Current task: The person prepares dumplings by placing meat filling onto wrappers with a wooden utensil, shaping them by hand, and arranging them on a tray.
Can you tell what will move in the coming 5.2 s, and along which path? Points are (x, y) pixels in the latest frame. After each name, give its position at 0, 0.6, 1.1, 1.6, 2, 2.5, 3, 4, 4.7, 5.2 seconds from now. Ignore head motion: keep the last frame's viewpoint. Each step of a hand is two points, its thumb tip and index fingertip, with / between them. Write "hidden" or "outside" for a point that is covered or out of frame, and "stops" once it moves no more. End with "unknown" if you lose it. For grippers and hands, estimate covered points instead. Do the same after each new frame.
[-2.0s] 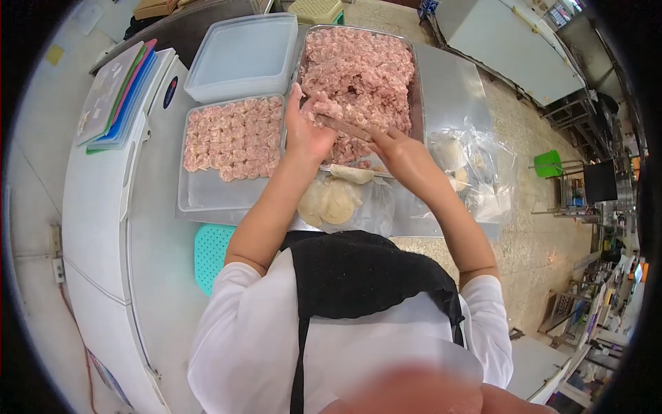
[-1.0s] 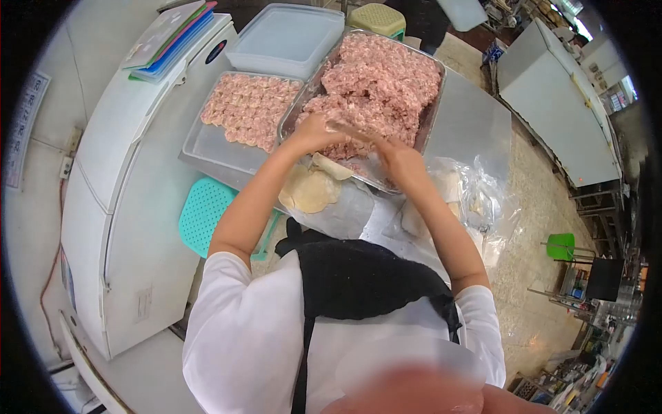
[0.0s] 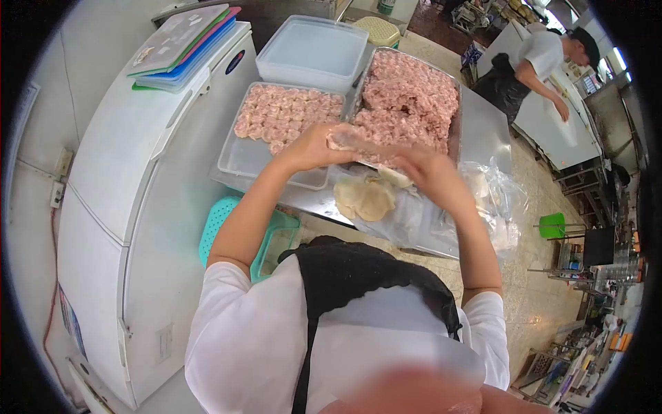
flat wooden spatula: (369, 148) (418, 182) (480, 180) (525, 224) hidden hidden hidden (539, 241) hidden hidden
meat dumpling in round wrapper: (342, 138) (253, 146) (263, 143) hidden hidden hidden hidden hidden (264, 145) (264, 145)
meat dumpling in round wrapper: (394, 177) (394, 177) (394, 177) (394, 177) (399, 181) (404, 174) (454, 165) (451, 159) (318, 123) (314, 138)
left hand: (354, 159)/(354, 142) (259, 153)/(248, 130) (264, 148)/(255, 123) (309, 137)/(309, 113) (413, 182)/(413, 168) (420, 160)/(414, 164) (465, 150)/(462, 149) (460, 151)/(456, 146) (310, 113)/(314, 111) (305, 125)/(311, 121)
right hand: (399, 161)/(395, 145) (424, 198)/(421, 192) (484, 191)/(478, 186) (525, 225)/(524, 227) (502, 222)/(501, 225) (499, 216)/(498, 218) (501, 212)/(500, 214) (534, 242)/(530, 241) (389, 143)/(394, 147) (389, 157)/(395, 167)

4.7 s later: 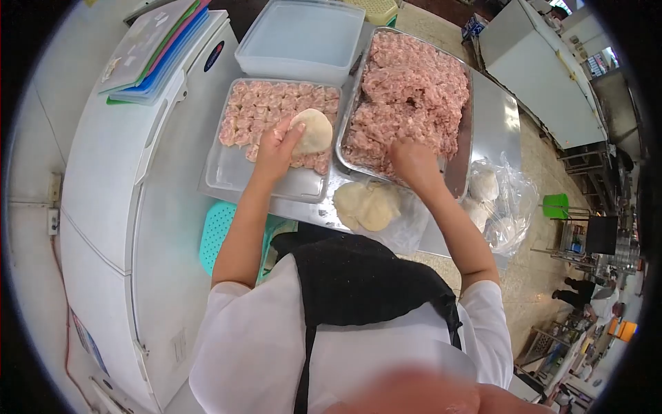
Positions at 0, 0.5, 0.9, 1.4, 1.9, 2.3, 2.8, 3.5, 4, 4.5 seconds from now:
flat wooden spatula: hidden hidden (396, 131) (394, 142) (381, 168) (406, 150) (419, 160) (441, 177) (424, 162) (397, 187)
meat dumpling in round wrapper: (311, 131) (309, 147) (381, 127) (361, 133) (310, 118) (364, 138) (400, 150) (409, 161) (369, 157) (227, 156)
left hand: (301, 126)/(305, 120) (296, 138)/(303, 129) (350, 111)/(379, 105) (329, 107)/(364, 110) (316, 126)/(302, 90) (370, 158)/(381, 122) (410, 174)/(411, 146) (430, 183)/(427, 157) (387, 183)/(384, 154) (228, 169)/(217, 147)
right hand: (395, 150)/(400, 153) (395, 168)/(401, 176) (414, 157)/(410, 157) (428, 172)/(428, 158) (389, 161)/(393, 162) (430, 163)/(426, 160) (443, 173)/(437, 164) (459, 190)/(449, 176) (451, 184)/(446, 164) (402, 204)/(400, 195)

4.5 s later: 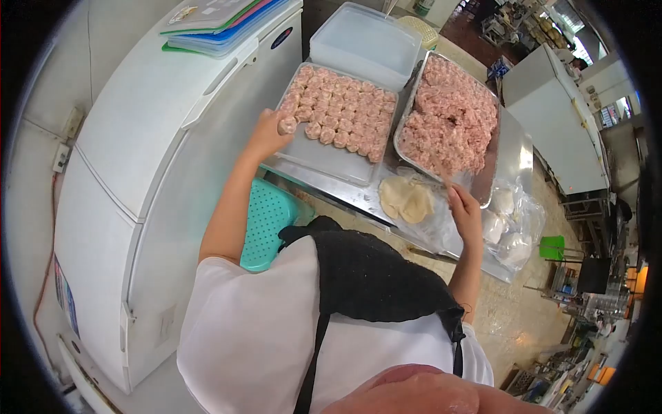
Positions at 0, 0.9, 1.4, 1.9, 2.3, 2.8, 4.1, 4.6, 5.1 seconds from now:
flat wooden spatula: (447, 177) (480, 180) (470, 180) (469, 188) (450, 185) (470, 186) (469, 157) (457, 147) (500, 152)
meat dumpling in round wrapper: (288, 125) (303, 125) hidden hidden hidden hidden hidden hidden hidden
meat dumpling in round wrapper: hidden hidden (426, 200) (431, 177) (401, 149) (363, 137) (439, 129) (439, 133) (476, 138)
left hand: (291, 135)/(283, 113) (312, 135)/(311, 109) (432, 203)/(435, 196) (426, 163)/(427, 163) (393, 136)/(397, 135) (369, 130)/(371, 129) (422, 102)/(441, 116) (423, 101)/(441, 117) (482, 134)/(476, 120)
right hand: (450, 191)/(447, 186) (493, 182)/(498, 190) (476, 181)/(477, 183) (479, 193)/(481, 194) (461, 187)/(461, 189) (433, 170)/(439, 174) (481, 172)/(481, 165) (469, 169)/(470, 159) (509, 166)/(501, 165)

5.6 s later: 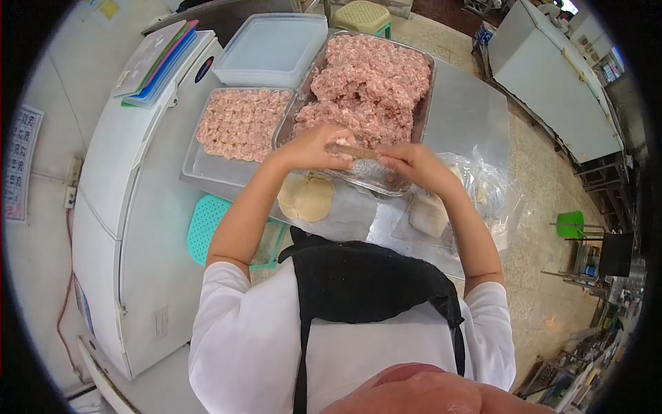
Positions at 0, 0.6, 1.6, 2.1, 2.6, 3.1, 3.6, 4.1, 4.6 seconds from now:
flat wooden spatula: (359, 152) (365, 141) (278, 177) (340, 214) (345, 206) (328, 159) (359, 143) hidden hidden
meat dumpling in round wrapper: (342, 147) (311, 141) (184, 149) (197, 147) (195, 148) hidden hidden hidden hidden
meat dumpling in round wrapper: hidden hidden hidden hidden hidden hidden hidden (332, 190) (305, 189)
left hand: (348, 166)/(349, 148) (327, 158)/(330, 124) (188, 157)/(183, 142) (199, 154)/(195, 136) (205, 156)/(200, 139) (234, 163)/(234, 139) (301, 189)/(301, 175) (323, 196)/(322, 183) (310, 198)/(310, 181)
right hand: (384, 161)/(380, 150) (393, 160)/(391, 151) (280, 194)/(286, 180) (334, 238)/(339, 226) (339, 229)/(343, 217) (333, 195)/(342, 175) (375, 149)/(381, 152) (378, 163)/(381, 165) (371, 176)/(376, 175)

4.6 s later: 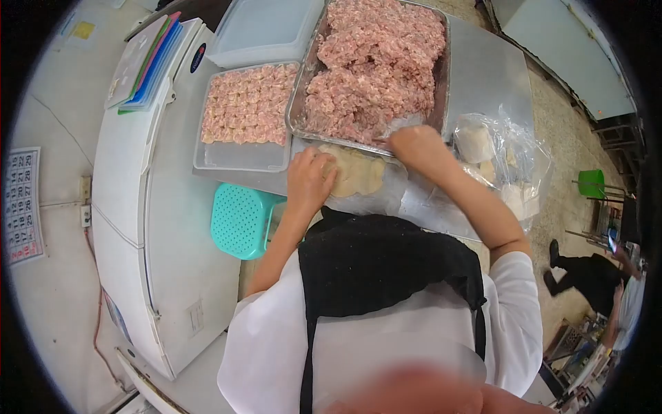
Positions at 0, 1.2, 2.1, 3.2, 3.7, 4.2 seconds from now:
flat wooden spatula: hidden (391, 129) (371, 165) (277, 341) (361, 384) (386, 394)
meat dumpling in round wrapper: (329, 166) (309, 106) (319, 133) (252, 338) (329, 372) (336, 394)
left hand: (336, 175)/(333, 157) (275, 91)/(310, 86) (269, 113)/(316, 104) (268, 350)/(266, 342) (338, 378)/(344, 376) (350, 400)/(352, 394)
right hand: (398, 145)/(404, 143) (398, 132)/(409, 132) (400, 186)/(403, 167) (300, 367)/(304, 351) (379, 401)/(384, 390) (403, 407)/(406, 397)

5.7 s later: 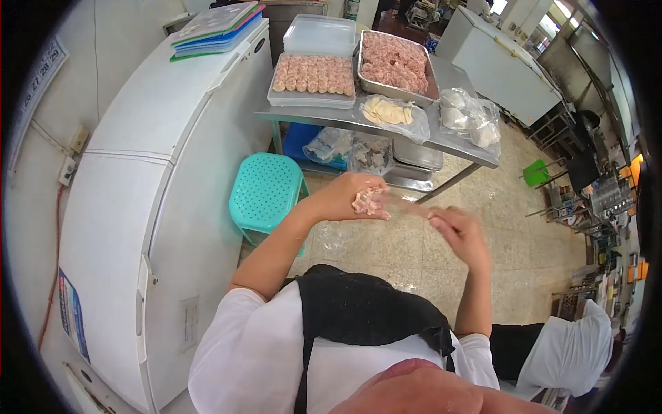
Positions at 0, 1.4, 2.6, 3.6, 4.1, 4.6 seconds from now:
flat wooden spatula: (408, 207) (427, 248) (438, 244) (378, 171) (419, 120) (447, 97)
meat dumpling in round wrapper: (369, 202) (408, 253) (411, 247) (358, 168) (407, 116) (437, 96)
left hand: (386, 223)/(384, 196) (424, 264)/(421, 242) (427, 260)/(426, 240) (373, 180)/(373, 165) (419, 122)/(415, 111) (447, 102)/(442, 93)
right hand: (434, 223)/(434, 213) (451, 261)/(447, 248) (466, 258)/(463, 245) (403, 188)/(399, 177) (441, 128)/(433, 123) (465, 104)/(457, 102)

